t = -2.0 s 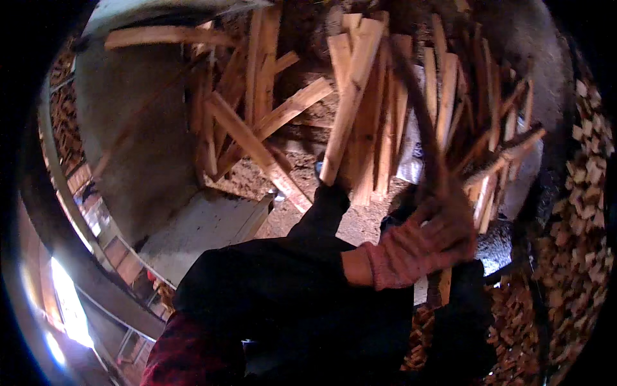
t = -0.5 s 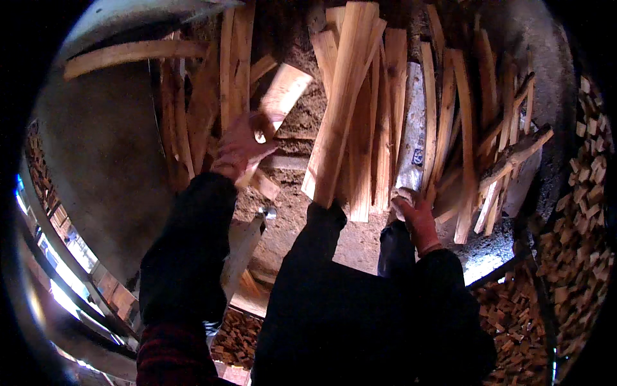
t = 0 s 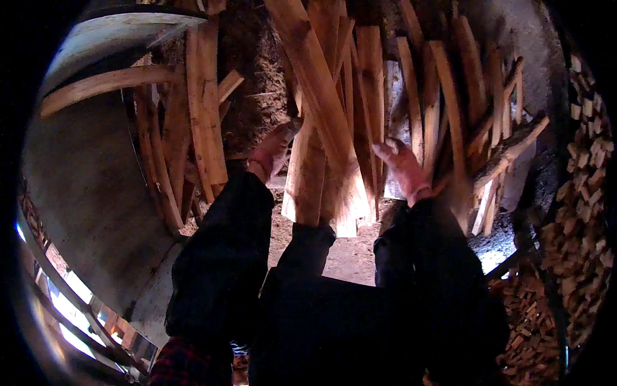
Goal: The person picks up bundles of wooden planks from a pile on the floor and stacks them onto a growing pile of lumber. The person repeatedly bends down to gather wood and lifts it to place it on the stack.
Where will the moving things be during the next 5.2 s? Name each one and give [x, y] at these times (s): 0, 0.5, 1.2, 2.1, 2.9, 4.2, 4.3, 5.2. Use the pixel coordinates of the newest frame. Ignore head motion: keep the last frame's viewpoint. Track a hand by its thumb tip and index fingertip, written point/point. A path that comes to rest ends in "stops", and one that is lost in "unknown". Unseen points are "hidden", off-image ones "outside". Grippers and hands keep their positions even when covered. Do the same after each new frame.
bundle of wooden planks: [335, 130] [339, 125] [340, 120] [350, 151] hidden hidden hidden outside
left hand: [298, 115]/[295, 115] [308, 133]/[316, 130] [301, 142]/[305, 136] [311, 167]/[319, 162] unknown
right hand: [378, 147]/[388, 138] [358, 151]/[376, 133] [377, 141]/[388, 138] [400, 174]/[390, 161] unknown

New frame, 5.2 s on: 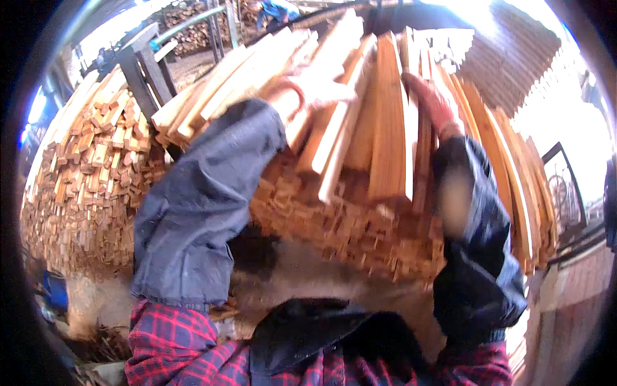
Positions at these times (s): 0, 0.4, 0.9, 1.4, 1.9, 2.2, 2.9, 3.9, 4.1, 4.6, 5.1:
bundle of wooden planks: [371, 121] [374, 119] [355, 85] [328, 83] [343, 83] [347, 88] [338, 84] stops
left hand: [344, 92]/[334, 67] [344, 148]/[330, 104] [369, 212]/[362, 146] [379, 165]/[365, 111] [393, 143]/[386, 117] [373, 114]/[355, 112] [285, 73]/[281, 61] [282, 71]/[280, 62] [286, 71]/[282, 64] [288, 69]/[281, 66] [282, 75]/[270, 66]
right hand: [401, 81]/[396, 74] [407, 78]/[404, 68] [369, 199]/[389, 150] [380, 176]/[391, 130] [414, 176]/[431, 156] [415, 176]/[427, 159] [402, 166]/[408, 156] [388, 146]/[389, 150] [386, 143]/[389, 157] [401, 162]/[406, 149] [393, 165]/[398, 152]

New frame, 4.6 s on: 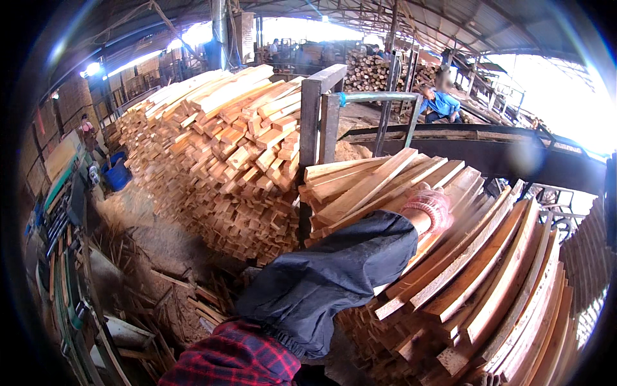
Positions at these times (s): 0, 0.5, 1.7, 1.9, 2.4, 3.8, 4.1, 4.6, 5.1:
left hand: [447, 217]/[441, 206] [440, 222]/[433, 200] [380, 224]/[380, 212] [389, 239]/[382, 211] [389, 240]/[384, 213] [391, 240]/[386, 213] [385, 239]/[380, 211] unknown

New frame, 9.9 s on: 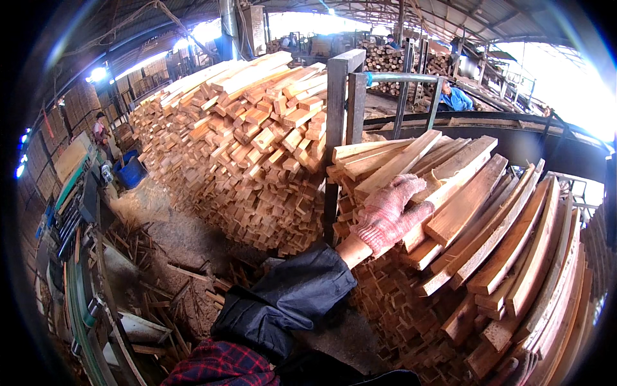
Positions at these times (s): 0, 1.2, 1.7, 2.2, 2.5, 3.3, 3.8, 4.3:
light wooden slat: [399, 162] [399, 162] [386, 166] [387, 164] [386, 152] [323, 153] stops
left hand: [429, 208]/[421, 186] [432, 212]/[423, 197] [398, 187]/[382, 176] [366, 178]/[373, 183] [342, 149]/[346, 155] [228, 343]/[229, 339] [232, 380]/[236, 379] [261, 335]/[266, 334]
right hand: [520, 356]/[527, 349] [520, 361]/[531, 351] [522, 357]/[530, 349] [522, 362]/[528, 355] [520, 362]/[527, 355] [381, 308]/[412, 276] [294, 331]/[297, 313] [285, 340]/[291, 324]

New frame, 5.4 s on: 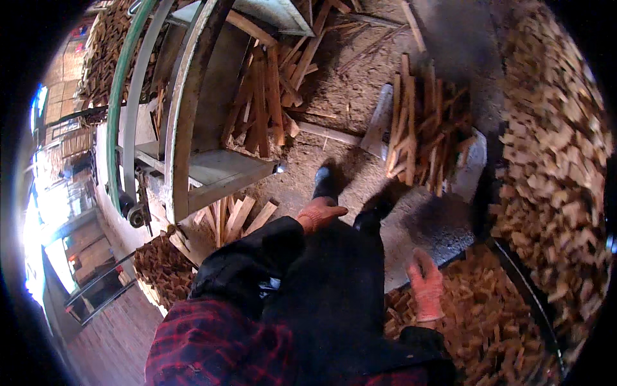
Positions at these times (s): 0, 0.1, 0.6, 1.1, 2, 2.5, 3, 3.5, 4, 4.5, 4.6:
small bunch of wooden slats: hidden hidden hidden hidden hidden [287, 112] [331, 101] [355, 104] stops
left hand: [343, 210]/[338, 212] [338, 199]/[330, 197] [297, 107]/[287, 103] [299, 100]/[300, 99] [300, 97]/[278, 86] [295, 98]/[288, 96] [332, 125]/[325, 117] [359, 107]/[357, 103] [343, 70]/[341, 62] [348, 126]/[350, 122] [364, 133]/[368, 127]
right hand: [408, 268]/[418, 253] [397, 252]/[407, 239] [356, 184]/[362, 177] [357, 144]/[362, 137] [433, 128]/[444, 120] [413, 128]/[418, 119] [380, 123]/[387, 115] [361, 129]/[371, 122] [363, 139]/[370, 131] [364, 109]/[363, 105] [375, 104]/[373, 102]

